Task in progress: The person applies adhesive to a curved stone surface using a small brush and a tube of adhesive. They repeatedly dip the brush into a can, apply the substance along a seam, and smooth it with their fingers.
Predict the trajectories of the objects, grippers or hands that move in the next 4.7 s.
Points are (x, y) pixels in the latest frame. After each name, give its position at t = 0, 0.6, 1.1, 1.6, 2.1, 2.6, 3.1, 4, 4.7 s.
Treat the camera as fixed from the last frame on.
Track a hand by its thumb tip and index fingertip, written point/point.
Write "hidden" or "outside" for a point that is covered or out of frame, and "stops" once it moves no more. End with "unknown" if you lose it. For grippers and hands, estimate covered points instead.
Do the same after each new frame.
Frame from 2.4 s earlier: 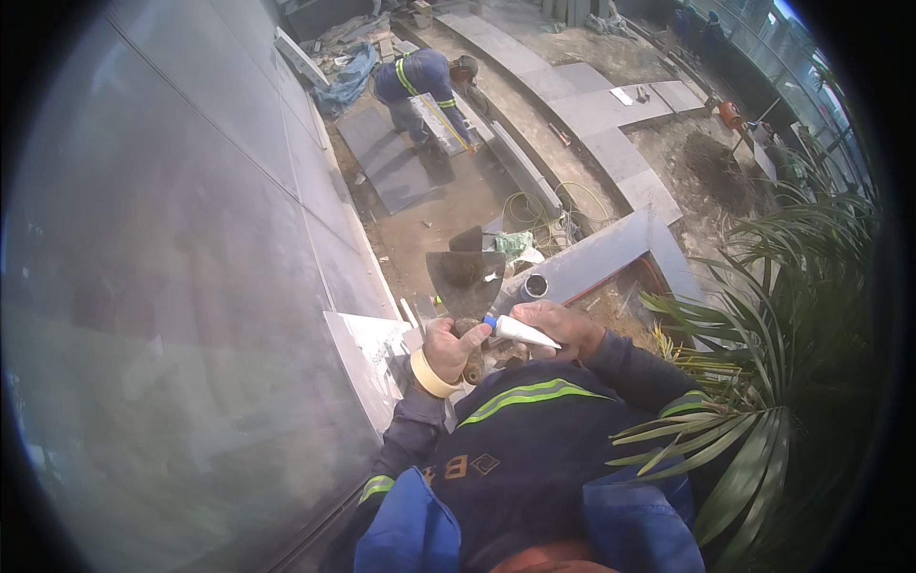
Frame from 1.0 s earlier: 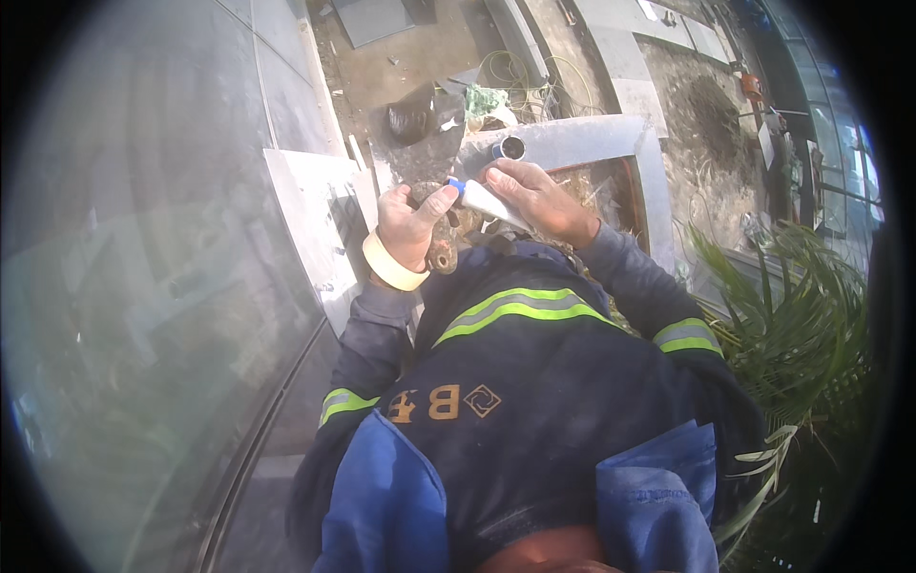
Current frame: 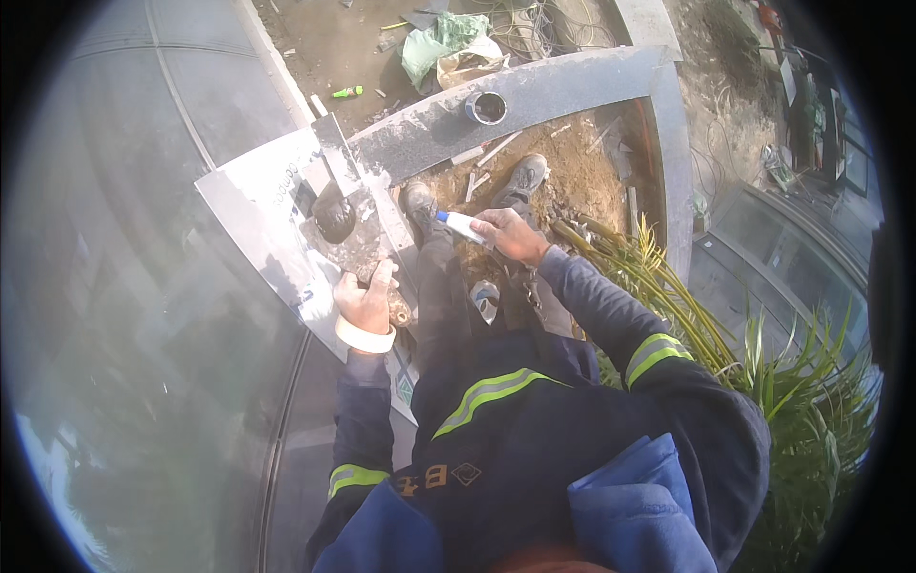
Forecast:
small white tube with blue cap: (461, 225) (447, 130) stops
wide putty knife with crusted handle: (366, 265) (495, 172) (549, 127) (481, 92) (482, 89) (467, 77) (463, 77) (461, 77) (455, 76)
narrow putty knife with wooden handle: hidden hidden (565, 138) (584, 99) (590, 114) (587, 110) (590, 109) stops
left hand: (386, 264)/(381, 260) (509, 179)/(503, 174) (563, 141)/(554, 137) (491, 100)/(490, 98) (485, 94)/(483, 92) (469, 79)/(468, 76) (465, 80)/(463, 78) (462, 80)/(462, 77) (457, 80)/(455, 76)
right hand: (470, 224)/(468, 232) (502, 180)/(492, 184) (578, 130)/(564, 123) (580, 111)/(581, 109) (584, 119)/(579, 116) (584, 117)/(585, 113) (590, 116)/(589, 112) (586, 115)/(586, 112) (595, 112)/(593, 109)

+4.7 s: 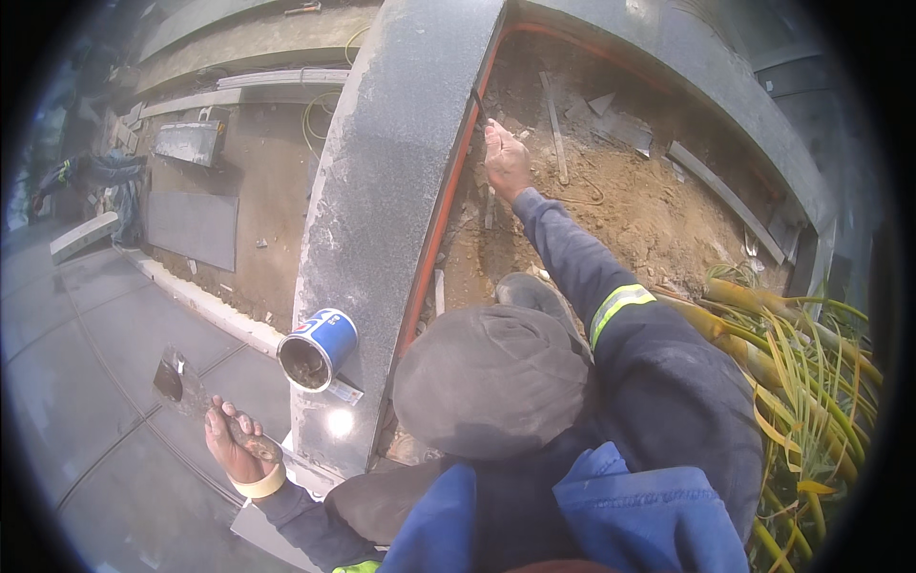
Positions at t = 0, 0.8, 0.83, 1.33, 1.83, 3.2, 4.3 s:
wide putty knife with crusted handle: (205, 405) (202, 398) (200, 394) (196, 405) (191, 408) (194, 431) (196, 418)
narrow putty knife with wooden handle: (484, 116) (502, 60) (502, 67) (511, 28) (514, 17) (463, 218) (477, 200)
left hand: (207, 412)/(213, 397) (204, 405)/(210, 391) (203, 405)/(209, 391) (199, 412)/(204, 397) (195, 413)/(200, 398) (202, 434)/(205, 419) (199, 427)/(204, 411)
right hand: (492, 122)/(493, 118) (504, 75)/(502, 74) (505, 80)/(503, 78) (515, 42)/(515, 45) (516, 29)/(515, 34) (465, 215)/(471, 225) (479, 219)/(489, 222)

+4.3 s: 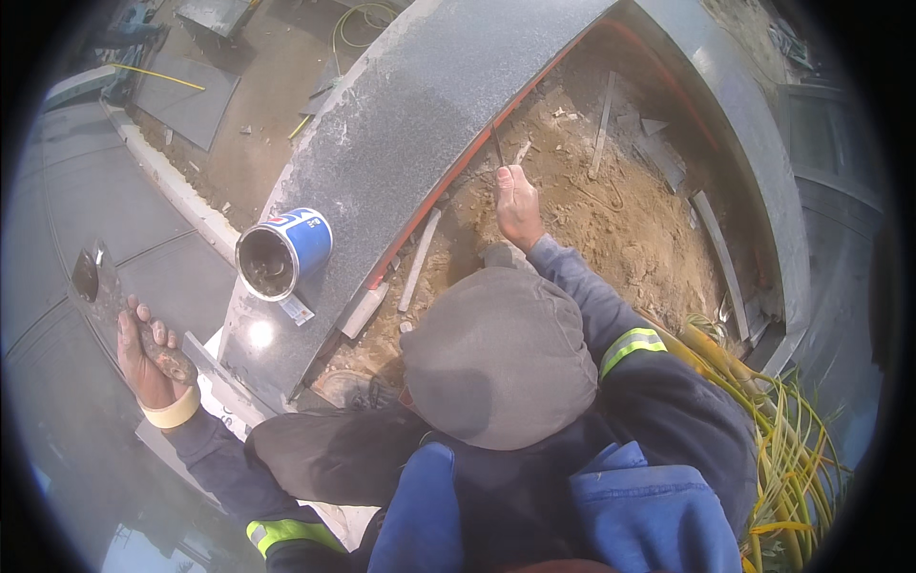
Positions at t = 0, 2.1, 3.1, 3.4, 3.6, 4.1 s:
wide putty knife with crusted handle: (122, 312) hidden (197, 502) (181, 505) (182, 512) (176, 500)
narrow putty knife with wooden handle: (501, 155) (377, 287) (323, 366) (310, 390) (316, 381) (323, 382)
right hand: (497, 174)/(503, 181) (389, 300)/(403, 284) (335, 369)/(346, 353) (317, 392)/(330, 379) (323, 387)/(336, 373) (330, 384)/(339, 370)

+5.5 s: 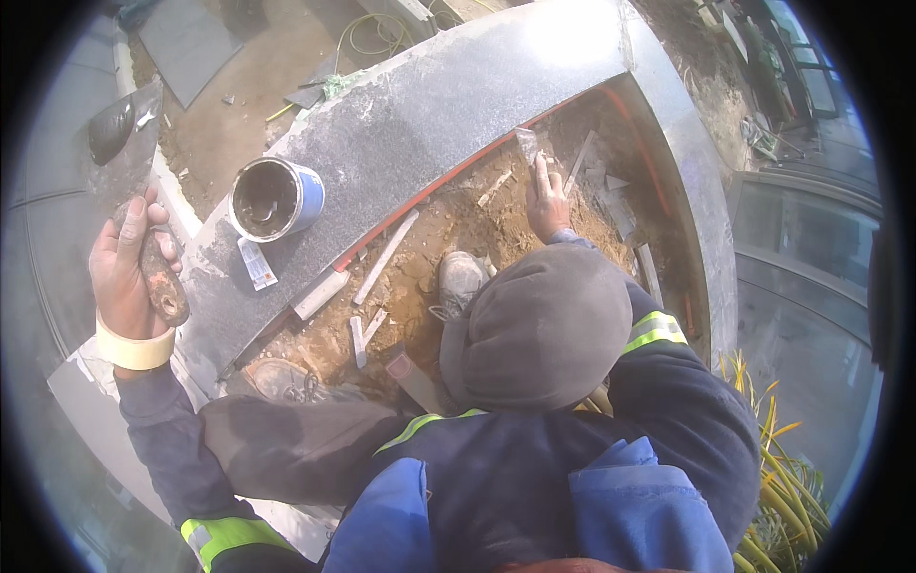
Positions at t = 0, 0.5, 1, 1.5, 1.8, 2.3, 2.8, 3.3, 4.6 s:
wide putty knife with crusted handle: (132, 203) (128, 227) (135, 212) (119, 234) (120, 233) (122, 229) (108, 239) (112, 232) (110, 241)
narrow putty knife with wooden handle: (532, 156) (608, 98) (576, 40) (613, 82) (616, 74) (598, 97) (522, 141) (504, 133) (522, 127)
left hand: (131, 206)/(148, 197) (136, 224)/(148, 215) (135, 213)/(146, 206) (120, 236)/(131, 229) (120, 227)/(132, 221) (120, 226)/(132, 223) (105, 235)/(118, 224) (113, 229)/(127, 219) (122, 223)/(133, 212)
right hand: (529, 180)/(538, 152) (606, 105)/(620, 101) (574, 78)/(581, 51) (604, 103)/(617, 104) (607, 99)/(618, 104) (591, 125)/(598, 123) (552, 160)/(559, 152) (514, 162)/(526, 151) (549, 126)/(550, 122)

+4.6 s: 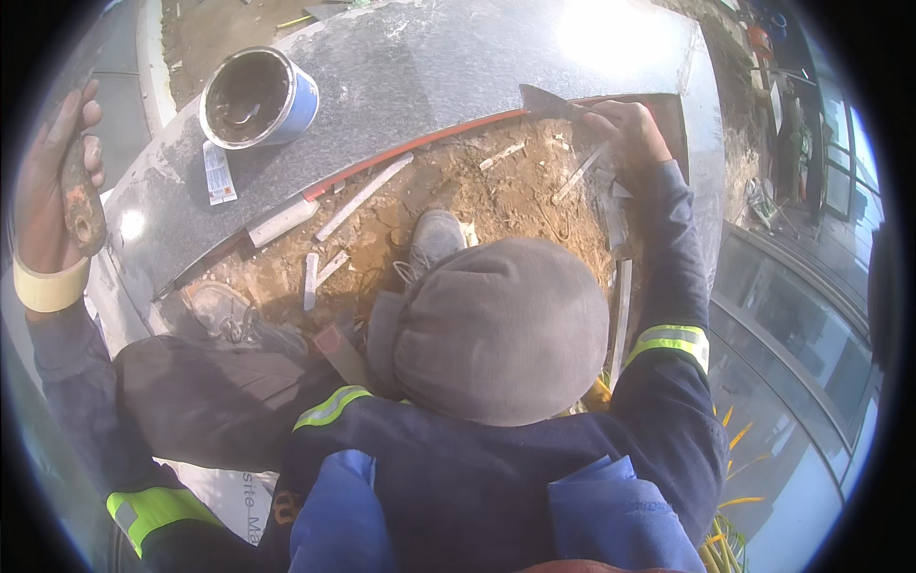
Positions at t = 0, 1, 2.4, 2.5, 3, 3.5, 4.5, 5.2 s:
wide putty knife with crusted handle: (69, 122) (80, 117) (80, 245) (69, 277) (52, 363) hidden hidden (93, 71)
narrow putty knife with wooden handle: (567, 109) (543, 111) (255, 224) (227, 239) (168, 283) (220, 286) (657, 95) (633, 87)
right hand: (597, 120)/(597, 116) (582, 122)/(582, 116) (279, 220)/(262, 220) (253, 236)/(235, 235) (178, 274)/(171, 274) (250, 265)/(229, 258) (658, 115)/(659, 110) (649, 104)/(649, 99)

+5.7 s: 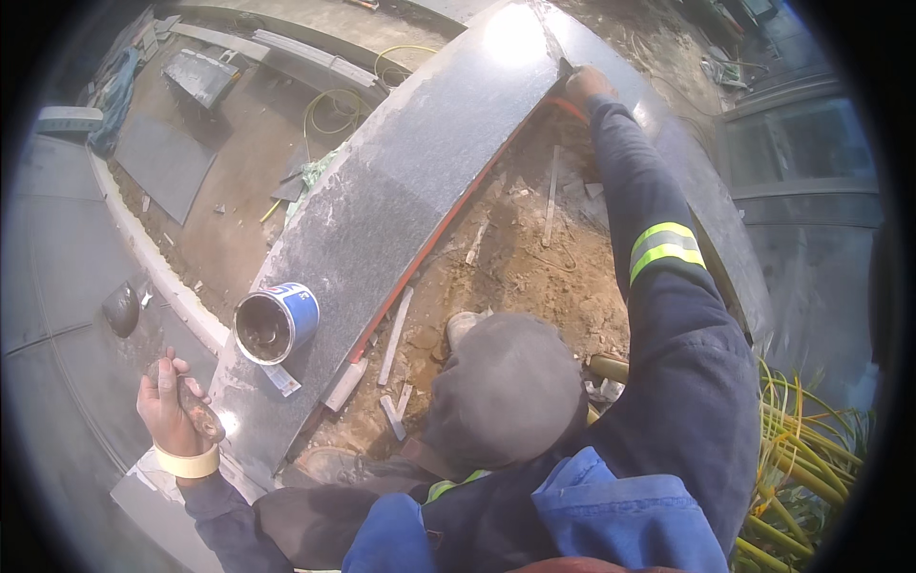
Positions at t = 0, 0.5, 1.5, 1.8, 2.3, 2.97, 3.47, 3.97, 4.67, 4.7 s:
wide putty knife with crusted handle: (155, 360) (160, 353) (178, 335) (210, 334) (204, 321) (228, 341) (242, 342) (234, 330) (245, 338) (240, 333)
narrow putty knife with wooden handle: (568, 76) (566, 99) (496, 101) (275, 210) (254, 280) (244, 269) (262, 274) (248, 256) (280, 283) (276, 256)
left hand: (161, 361)/(169, 351) (167, 355)/(177, 349) (192, 340)/(201, 338) (221, 344)/(230, 342) (224, 335)/(228, 323) (234, 347)/(251, 349) (254, 344)/(267, 358) (252, 340)/(267, 346) (260, 343)/(273, 354) (259, 342)/(273, 354)
right hand: (574, 84)/(571, 78) (560, 104)/(579, 88) (502, 134)/(494, 115) (303, 220)/(292, 180) (270, 279)/(287, 305) (294, 277)/(239, 248) (321, 269)/(270, 261) (307, 265)/(257, 249) (347, 274)/(286, 269) (342, 276)/(284, 269)

